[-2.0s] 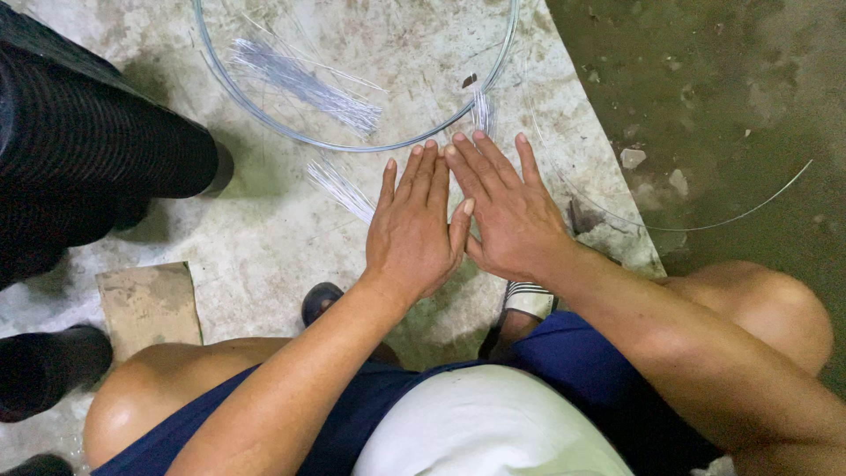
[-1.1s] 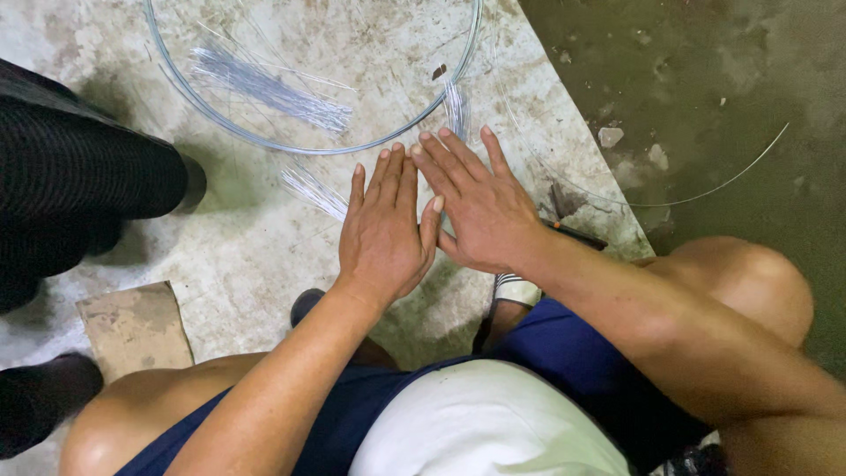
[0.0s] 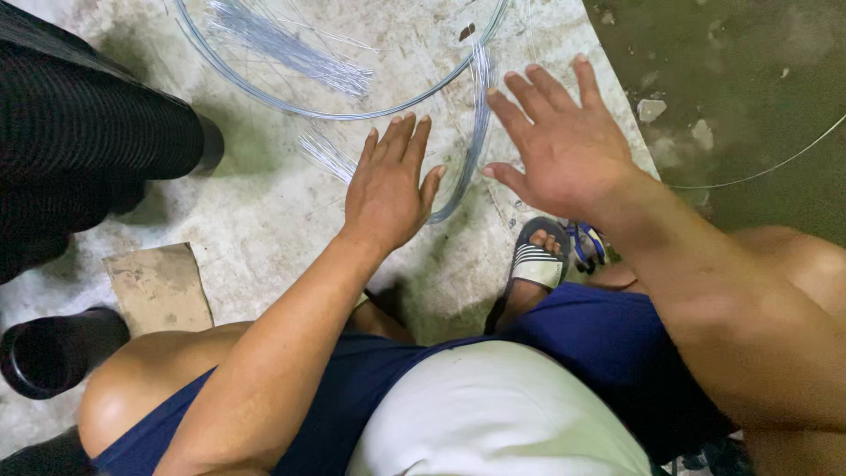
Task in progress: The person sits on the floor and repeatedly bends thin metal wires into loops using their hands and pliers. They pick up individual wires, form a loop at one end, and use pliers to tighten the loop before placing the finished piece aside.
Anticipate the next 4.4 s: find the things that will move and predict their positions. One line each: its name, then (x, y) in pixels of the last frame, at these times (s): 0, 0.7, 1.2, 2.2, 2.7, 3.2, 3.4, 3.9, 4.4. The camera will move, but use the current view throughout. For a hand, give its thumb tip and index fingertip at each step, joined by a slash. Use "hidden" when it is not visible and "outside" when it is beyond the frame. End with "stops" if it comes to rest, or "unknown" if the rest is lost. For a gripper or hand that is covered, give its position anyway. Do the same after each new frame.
long thin silver wire: hidden hidden hidden (508, 114) (558, 16) (428, 113) (438, 111) (459, 107) (498, 110)
left hand: (441, 169)/(423, 118) (431, 200)/(433, 196) (432, 200)/(434, 192) (459, 170)/(491, 138) (287, 111)/(137, 70) (231, 114)/(190, 119) (244, 91)/(242, 95) (271, 97)/(303, 99) (311, 129)/(300, 117)
right hand: (490, 168)/(494, 90) (525, 160)/(529, 87) (525, 152)/(524, 90) (549, 70)/(541, 39) (583, 56)/(588, 9) (551, 77)/(565, 22) (540, 90)/(556, 32) (496, 132)/(479, 112) (517, 120)/(506, 95)

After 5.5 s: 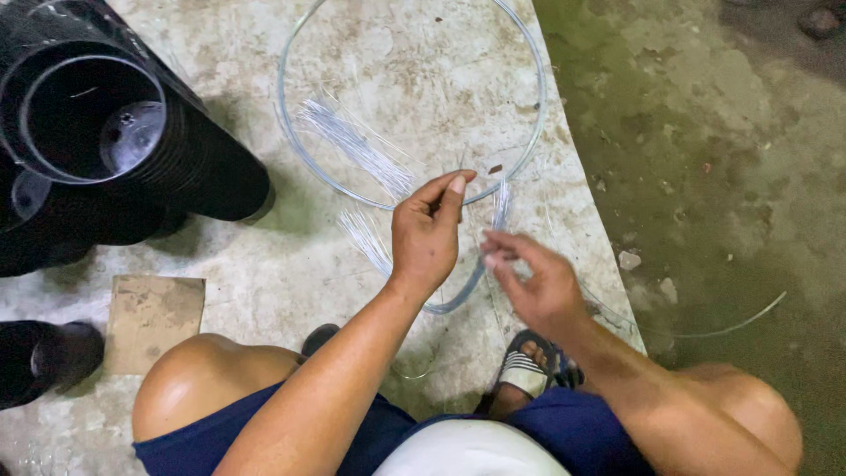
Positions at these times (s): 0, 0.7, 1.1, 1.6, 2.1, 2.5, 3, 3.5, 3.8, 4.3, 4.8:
long thin silver wire: (481, 231) (536, 230) (526, 230) (458, 285) (464, 266) (455, 277) (439, 268) (467, 262) (501, 246) (535, 250) (542, 249)
left hand: (461, 182)/(473, 173) (527, 236)/(535, 230) (524, 236)/(532, 231) (449, 183)/(464, 176) (433, 182)/(444, 175) (423, 194)/(434, 188) (403, 189)/(413, 185) (398, 161)/(406, 155) (385, 138)/(398, 133) (342, 128)/(354, 130) (336, 127)/(353, 128)
right hand: (492, 264)/(487, 234) (541, 217)/(552, 198) (536, 218)/(542, 207) (477, 284)/(462, 281) (479, 277)/(478, 258) (455, 297)/(464, 275) (450, 282)/(446, 284) (477, 278)/(475, 278) (527, 272)/(530, 268) (561, 276)/(571, 268) (566, 280)/(574, 277)

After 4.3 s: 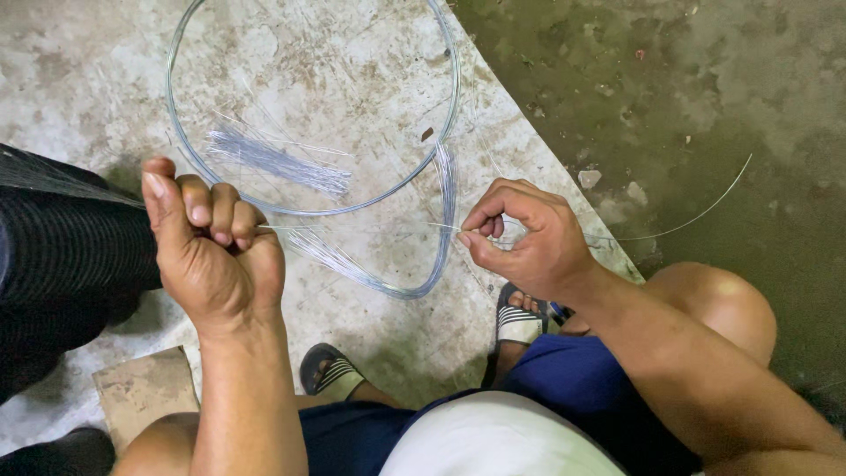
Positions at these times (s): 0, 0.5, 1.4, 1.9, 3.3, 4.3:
long thin silver wire: (423, 225) (431, 220) (453, 217) (445, 223) (449, 247) (446, 247)
left hand: (148, 182)/(169, 176) (140, 184)/(163, 176) (446, 227)/(440, 209) (438, 226)/(438, 222) (445, 245)/(445, 266) (444, 254)/(440, 269)
right hand: (465, 238)/(471, 227) (475, 238)/(482, 233) (460, 219)/(459, 219) (460, 229)/(453, 229) (456, 254)/(458, 247) (462, 259)/(460, 255)

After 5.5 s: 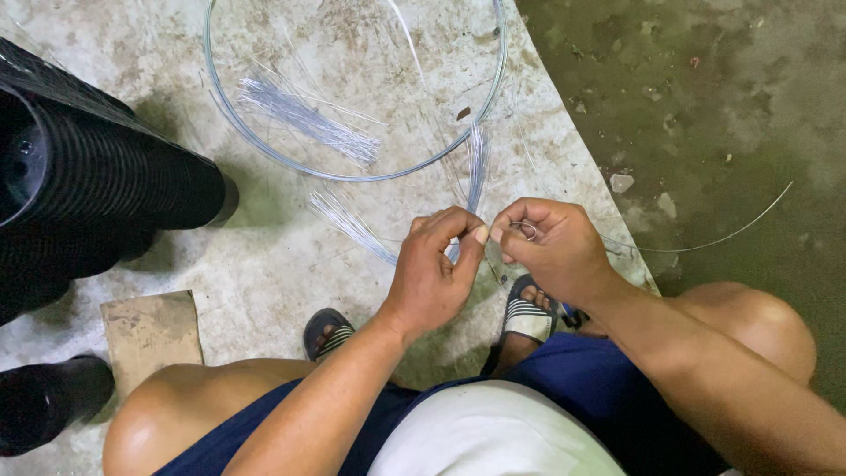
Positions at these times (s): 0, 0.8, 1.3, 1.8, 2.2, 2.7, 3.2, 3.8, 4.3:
long thin silver wire: (486, 230) (485, 215) (581, 170) (558, 116) (459, 182) (298, 156) (286, 148) (287, 151) (464, 172)
short silver tie wire: hidden hidden hidden hidden hidden hidden (408, 131) (473, 112) (474, 184)
left hand: (483, 237)/(479, 239) (461, 233)/(460, 209) (475, 229)/(480, 222) (433, 209)/(423, 185) (439, 200)/(442, 175) (305, 144)/(320, 128) (294, 145)/(311, 133) (272, 140)/(283, 112) (453, 184)/(461, 160)
right hand: (496, 233)/(494, 237) (503, 204)/(502, 211) (663, 115)/(689, 150) (693, 96)/(696, 108) (495, 140)/(482, 158) (416, 149)/(418, 140) (409, 141)/(411, 138) (480, 110)/(479, 105) (530, 158)/(535, 153)

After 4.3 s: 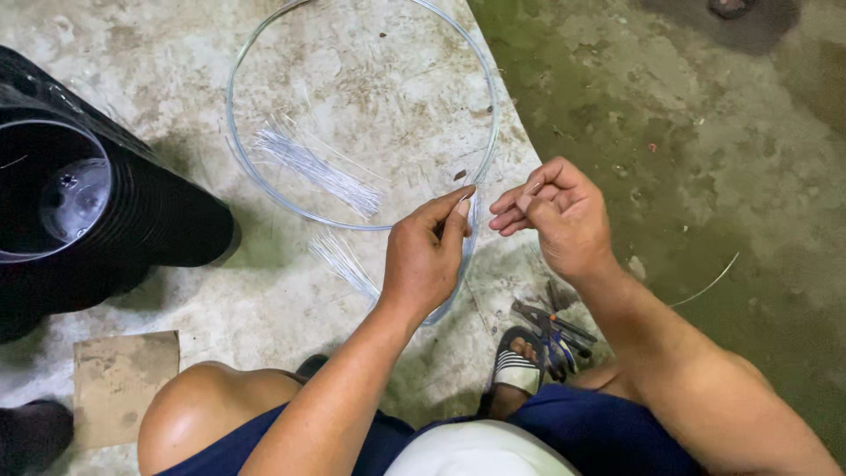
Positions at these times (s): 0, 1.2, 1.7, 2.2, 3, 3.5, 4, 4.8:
long thin silver wire: (473, 201) (498, 231) (531, 212) (554, 192) (546, 192) (542, 199) (538, 199) (542, 218)
short silver tie wire: (481, 212) hidden (462, 285) (452, 312) (456, 304) (456, 308) (454, 310) (464, 282)
left hand: (465, 210)/(470, 192) (492, 238)/(509, 253) (491, 256)/(512, 263) (491, 261)/(514, 264) (488, 261)/(511, 260) (491, 266)/(514, 263) (490, 266)/(513, 264) (457, 276)/(470, 290)
right hand: (527, 194)/(532, 190) (527, 204)/(521, 201) (582, 158)/(573, 166) (611, 130)/(634, 108) (592, 133)/(611, 107) (595, 134)/(610, 125) (590, 132)/(602, 126) (627, 154)/(617, 155)

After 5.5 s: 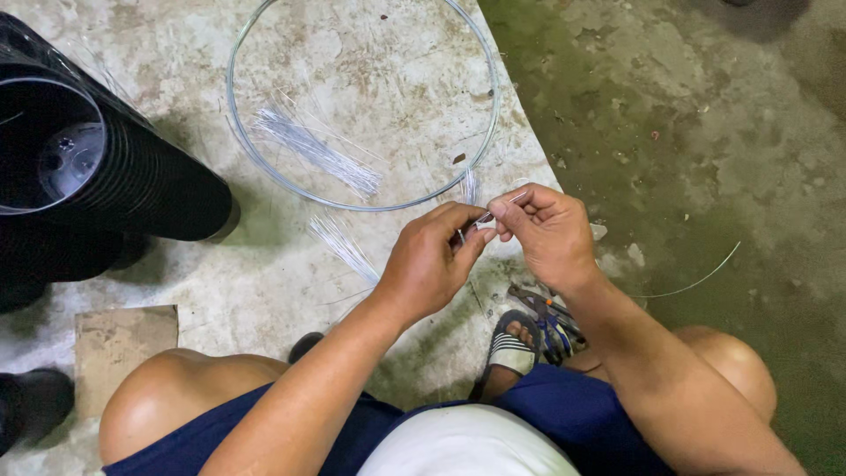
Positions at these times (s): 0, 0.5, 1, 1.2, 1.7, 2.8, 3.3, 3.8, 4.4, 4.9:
long thin silver wire: (478, 222) (476, 224) (473, 222) (474, 225) (474, 229) (482, 241) (472, 241) (473, 238) (483, 254) (470, 239)
short silver tie wire: (460, 235) hidden hidden hidden (446, 234) (470, 244) (459, 240) (472, 238) (487, 258) (465, 231)
left hand: (488, 233)/(484, 215) (477, 232)/(478, 210) (468, 232)/(470, 216) (468, 233)/(471, 218) (470, 232)/(473, 228) (475, 253)/(479, 243) (464, 243)/(469, 236) (465, 240)/(468, 233) (476, 265)/(476, 266) (463, 239)/(465, 235)
right hand: (496, 209)/(494, 211) (492, 217)/(491, 224) (512, 221)/(500, 215) (514, 218)/(503, 216) (504, 227)/(496, 229) (498, 242)/(499, 230) (486, 249)/(473, 247) (492, 246)/(489, 235) (495, 252)/(489, 257) (487, 243)/(473, 245)

